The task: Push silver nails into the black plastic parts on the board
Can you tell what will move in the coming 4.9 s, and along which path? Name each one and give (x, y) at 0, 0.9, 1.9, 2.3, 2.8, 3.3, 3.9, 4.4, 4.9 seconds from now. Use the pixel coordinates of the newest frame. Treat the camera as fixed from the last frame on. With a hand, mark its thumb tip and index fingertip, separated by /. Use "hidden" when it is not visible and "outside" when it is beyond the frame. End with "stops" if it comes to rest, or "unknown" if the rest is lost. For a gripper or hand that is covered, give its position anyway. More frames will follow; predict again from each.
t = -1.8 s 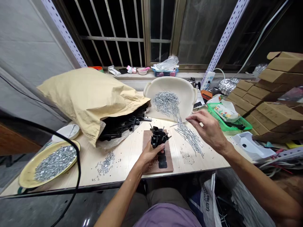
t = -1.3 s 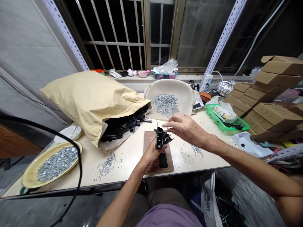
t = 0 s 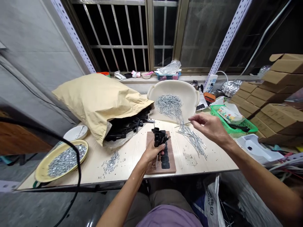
bunch of black plastic parts: (160, 137) (153, 137) (162, 133) (144, 132) (138, 134) (151, 135) (145, 131) (155, 125) (161, 124)
left hand: (167, 145)/(164, 142) (160, 143)/(161, 141) (163, 138)/(162, 133) (153, 134)/(152, 139) (149, 136)/(147, 136) (154, 136)/(154, 135) (142, 140)/(143, 134) (151, 130)/(152, 126) (161, 128)/(159, 119)
right hand: (193, 123)/(189, 121) (165, 137)/(165, 137) (163, 134)/(162, 130) (171, 130)/(170, 127) (166, 132)/(166, 130) (148, 128)/(149, 132) (162, 131)/(158, 132) (156, 137)/(155, 134) (175, 131)/(173, 129)

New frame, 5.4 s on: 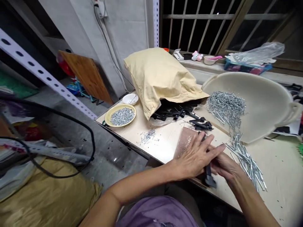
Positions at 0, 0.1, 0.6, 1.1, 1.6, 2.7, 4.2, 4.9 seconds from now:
black plastic part with nail: hidden (211, 161) (204, 155) (189, 151) (194, 158) (215, 170) (216, 170) (213, 168)
left hand: (210, 164)/(224, 147) (189, 156)/(196, 143) (159, 139)/(159, 141) (166, 134)/(166, 137) (174, 138)/(175, 138) (193, 148)/(191, 148) (197, 146)/(193, 150) (198, 148)/(193, 151)

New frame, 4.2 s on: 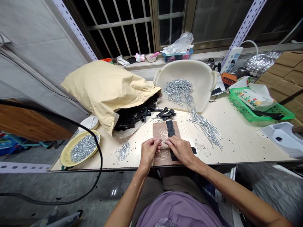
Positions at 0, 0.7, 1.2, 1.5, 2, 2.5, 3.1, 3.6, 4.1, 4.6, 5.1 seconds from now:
black plastic part with nail: (185, 148) (182, 148) (188, 143) (189, 142) (191, 130) (189, 126) (189, 139) (191, 140) (201, 136) (200, 139) (200, 139)
left hand: (162, 139)/(162, 143) (163, 140)/(163, 144) (163, 137)/(165, 141) (166, 138)/(166, 142) (162, 132)/(164, 132) (160, 132)/(161, 130) (160, 132)/(161, 130) (161, 132)/(162, 130) (160, 132)/(162, 130) (131, 146)/(133, 142) (127, 147)/(129, 146)
right hand: (167, 142)/(168, 144) (167, 143)/(168, 146) (172, 141)/(170, 140) (174, 140)/(172, 139) (177, 128)/(177, 128) (177, 129)/(176, 132) (176, 137)/(175, 139) (177, 137)/(176, 140) (184, 133)/(183, 134) (159, 117)/(160, 116) (161, 117)/(162, 116)

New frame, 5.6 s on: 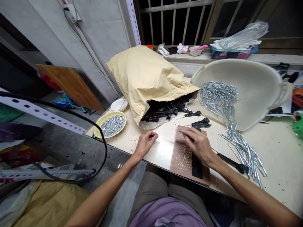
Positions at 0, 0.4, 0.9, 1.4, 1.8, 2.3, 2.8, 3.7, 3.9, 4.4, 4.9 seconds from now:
black plastic part with nail: (200, 143) (199, 151) (205, 152) (206, 154) (207, 155) (211, 157) (218, 159) (224, 141) (221, 147) (221, 137) (222, 141)
left hand: (158, 136)/(158, 137) (174, 136)/(173, 136) (178, 141)/(177, 138) (180, 142)/(179, 140) (182, 142)/(180, 140) (185, 144)/(183, 143) (194, 146)/(191, 144) (187, 140)/(186, 132) stops
right hand: (185, 135)/(180, 131) (184, 144)/(178, 138) (188, 147)/(184, 144) (188, 146)/(188, 146) (188, 146)/(189, 147) (191, 148)/(191, 149) (199, 149)/(197, 149) (207, 142)/(206, 145) (205, 145)/(204, 148) (205, 135)/(206, 138) (205, 141)/(204, 143)

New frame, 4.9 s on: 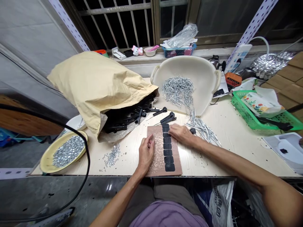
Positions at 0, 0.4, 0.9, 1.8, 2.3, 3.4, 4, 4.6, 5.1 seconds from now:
black plastic part with nail: (185, 132) (195, 142) (193, 137) stops
black plastic part with nail: hidden hidden (162, 121) (166, 126) (159, 149) (174, 144) (175, 146) (187, 130) (186, 130)
left hand: (154, 141)/(153, 134) (154, 142)/(154, 135) (118, 155)/(121, 149) (110, 147)/(112, 149) (135, 141)/(137, 142) (151, 140)/(151, 138) (154, 141)/(154, 139) (156, 139)/(154, 134) (156, 140)/(155, 135)
right hand: (170, 137)/(171, 139) (178, 144)/(179, 143) (159, 123)/(160, 124) (160, 126)/(154, 122) (150, 148)/(142, 143) (159, 141)/(159, 141) (160, 143)/(160, 143) (172, 129)/(173, 130) (171, 137)/(172, 139)

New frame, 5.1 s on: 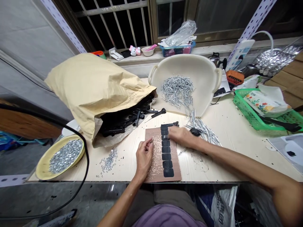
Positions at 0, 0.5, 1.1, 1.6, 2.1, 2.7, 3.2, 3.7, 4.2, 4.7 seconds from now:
black plastic part with nail: (185, 133) (184, 142) (188, 141) (197, 155) stops
black plastic part with nail: (170, 125) (170, 125) (170, 125) (176, 125) (172, 119) (178, 119) (166, 143) (159, 148) (163, 147) (169, 146)
left hand: (153, 144)/(153, 137) (154, 143)/(154, 138) (153, 143)/(153, 138) (152, 148)/(154, 141) (111, 159)/(113, 156) (117, 154)/(120, 155) (123, 152)/(125, 155) (129, 143)/(132, 146) (134, 142)/(136, 138) (141, 142)/(142, 139)
right hand: (170, 140)/(171, 142) (169, 144)/(171, 147) (173, 142)/(175, 144) (170, 127)/(170, 127) (163, 123)/(164, 121) (166, 121)/(165, 118) (151, 143)/(149, 141) (142, 149)/(136, 144) (145, 146)/(143, 143) (150, 143)/(153, 145)

